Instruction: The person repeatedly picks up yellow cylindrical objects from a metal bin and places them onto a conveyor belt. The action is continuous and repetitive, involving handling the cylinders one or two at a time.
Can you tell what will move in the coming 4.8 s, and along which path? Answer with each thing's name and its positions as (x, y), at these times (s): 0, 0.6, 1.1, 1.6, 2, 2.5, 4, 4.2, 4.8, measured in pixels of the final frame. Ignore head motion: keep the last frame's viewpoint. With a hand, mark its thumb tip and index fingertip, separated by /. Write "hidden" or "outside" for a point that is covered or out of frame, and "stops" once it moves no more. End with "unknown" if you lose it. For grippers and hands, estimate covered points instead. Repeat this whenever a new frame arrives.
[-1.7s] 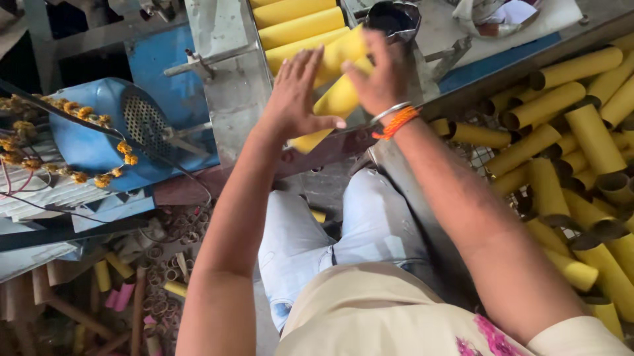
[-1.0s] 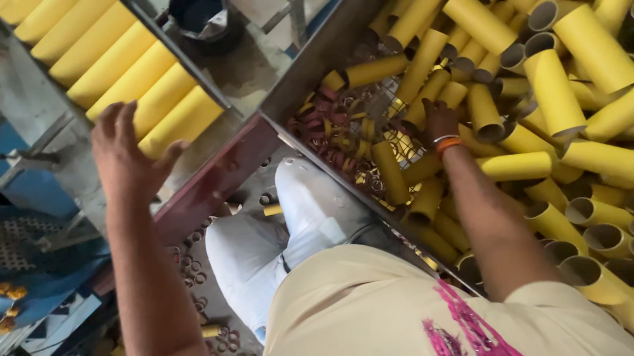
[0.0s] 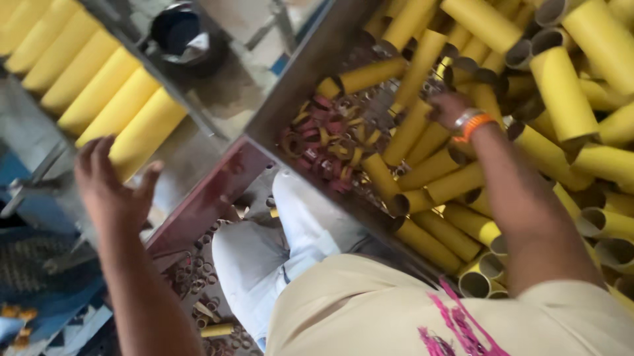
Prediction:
pair of yellow cardboard tubes: (416, 136) (246, 82) (201, 128) (161, 135) (97, 74) stops
pair of yellow cardboard tubes: hidden hidden hidden (398, 196) (428, 189) (435, 170) (183, 140) (173, 135) (136, 107)
left hand: (161, 165)/(114, 142) (139, 170)/(80, 133) (201, 175)/(143, 133) (163, 173)/(109, 142) (161, 175)/(112, 150) (170, 157)/(117, 132) (206, 177)/(147, 132) (189, 173)/(131, 128) (170, 165)/(125, 136)
right hand: (426, 112)/(428, 101) (242, 59)/(227, 32) (298, 61)/(296, 52) (372, 177)/(367, 162) (436, 141)/(441, 124) (444, 137)/(445, 125) (260, 78)/(258, 64) (412, 92)/(413, 80) (422, 178)/(403, 151)

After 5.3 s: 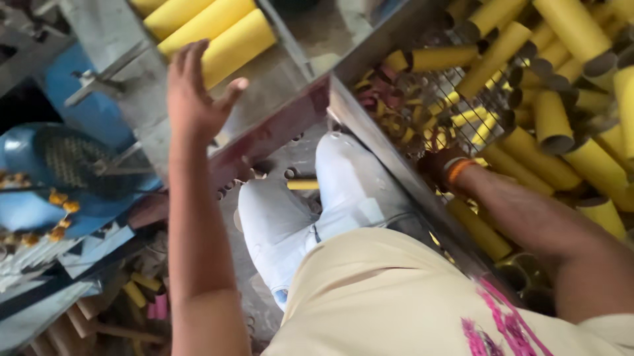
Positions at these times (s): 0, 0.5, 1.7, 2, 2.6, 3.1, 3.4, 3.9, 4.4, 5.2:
pair of yellow cardboard tubes: (431, 166) (458, 18) (252, 66) (248, 57) (215, 36) stops
pair of yellow cardboard tubes: hidden hidden hidden (495, 68) (480, 83) (455, 81) (469, 82) outside (226, 68) (264, 37)
left hand: (245, 83)/(202, 44) (235, 76)/(194, 42) (263, 115)/(221, 40) (259, 97)/(219, 41) (238, 91)/(203, 50) (237, 86)/(202, 50) (234, 84)/(196, 52) (200, 63)/(193, 51) (263, 104)/(210, 37) (247, 91)/(209, 43)
right hand: (440, 179)/(419, 168) (510, 8)/outside (432, 18)/(433, 13) (455, 97)/(475, 83) (488, 61)/(499, 39) (482, 46)/(496, 50) (495, 91)/(502, 82) outside (285, 26)/(269, 21) (428, 93)/(435, 62)

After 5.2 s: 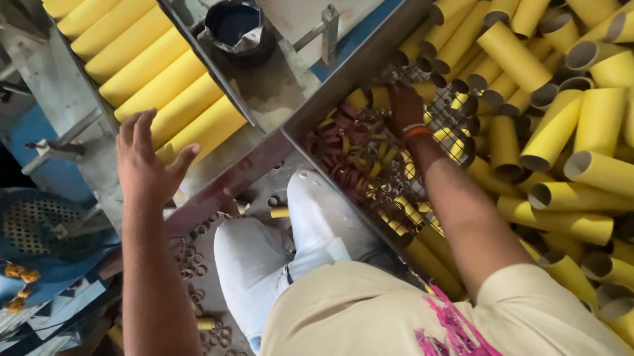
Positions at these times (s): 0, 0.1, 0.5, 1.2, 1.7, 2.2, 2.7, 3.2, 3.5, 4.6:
pair of yellow cardboard tubes: (396, 97) (402, 95) (432, 117) (468, 113) (498, 102) (389, 30) (203, 106) (186, 115) (168, 94) (168, 94)
pair of yellow cardboard tubes: hidden hidden hidden hidden hidden hidden hidden (456, 111) (460, 112) (320, 45)
left hand: (197, 148)/(152, 112) (196, 149)/(153, 115) (184, 152)/(151, 124) (184, 135)/(148, 114) (183, 135)/(149, 113) (182, 131)/(139, 98) (215, 147)/(158, 93) (192, 148)/(149, 109) (188, 150)/(152, 119) (155, 125)/(152, 114)
right hand: (388, 115)/(389, 87) (380, 112)/(378, 83) (418, 90)/(432, 69) (499, 115)/(530, 125) (501, 122)/(511, 124) (439, 33)/(417, 21) (197, 77)/(213, 63) (449, 132)/(460, 122) (480, 105)/(517, 85) (360, 24)/outside

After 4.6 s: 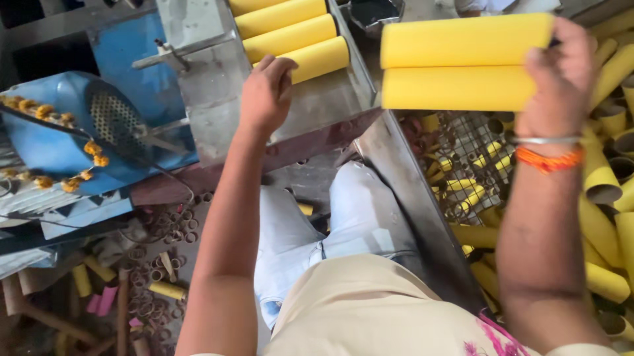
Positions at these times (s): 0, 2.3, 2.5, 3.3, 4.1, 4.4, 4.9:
pair of yellow cardboard tubes: (464, 64) (301, 19) stops
pair of yellow cardboard tubes: hidden (437, 196) (428, 213) (316, 65) (299, 61) (300, 37) (300, 37)
pair of yellow cardboard tubes: hidden hidden hidden hidden (430, 219) (439, 219) (497, 243)
left hand: (290, 71)/(292, 61) (295, 94)/(282, 58) (299, 94)/(285, 56) (320, 105)/(294, 34) (294, 92)/(282, 43) (288, 88)/(279, 43) (302, 85)/(289, 43)
right hand: (528, 59)/(547, 31) (473, 173)/(473, 163) (446, 183)/(440, 173) (345, 37)/(346, 25) (435, 195)/(451, 175) (463, 192)/(475, 177) (494, 202)/(495, 197)

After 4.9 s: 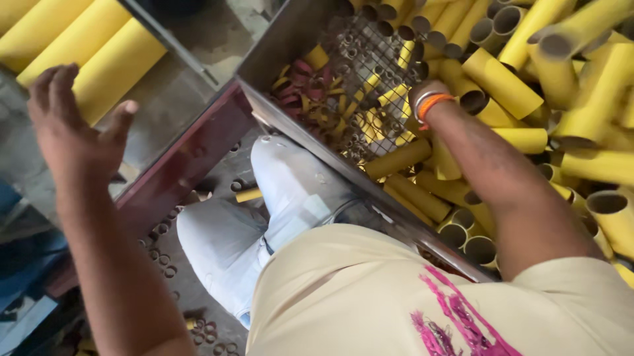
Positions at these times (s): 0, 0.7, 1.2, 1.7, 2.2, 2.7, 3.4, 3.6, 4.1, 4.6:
pair of yellow cardboard tubes: (444, 148) (229, 51) (146, 90) (160, 93) (117, 78) stops
pair of yellow cardboard tubes: hidden hidden hidden (351, 57) (361, 63) (343, 73) (231, 20) (228, 20) (163, 83) (170, 86)
left hand: (130, 115)/(73, 82) (114, 102)/(65, 80) (151, 116)/(75, 75) (178, 129)/(111, 80) (161, 129)/(107, 94) (157, 120)/(101, 91) (123, 98)/(90, 80) (111, 98)/(91, 81) (186, 131)/(93, 70) (187, 128)/(118, 72)
right hand: (424, 110)/(424, 103) outside (144, 35)/(124, 15) (373, 28)/(373, 24) (382, 67)/(386, 31) (349, 38)/(353, 15) outside outside (162, 47)/(154, 21) (389, 29)/(389, 24)

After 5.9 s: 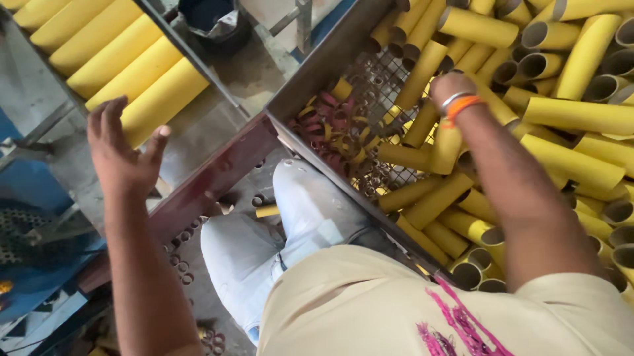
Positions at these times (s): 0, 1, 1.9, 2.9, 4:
pair of yellow cardboard tubes: (436, 133) (203, 97) (167, 99) (142, 78) (142, 78)
pair of yellow cardboard tubes: hidden hidden (419, 135) (429, 90) (178, 101)
left hand: (168, 132)/(125, 105) (198, 138)/(127, 86) (172, 135)/(126, 100) (172, 130)/(127, 103) (186, 147)/(130, 86)
right hand: (440, 93)/(438, 92) (204, 59)/(196, 46) (393, 151)/(389, 128) (444, 78)/(455, 76) (190, 43)/(207, 49)

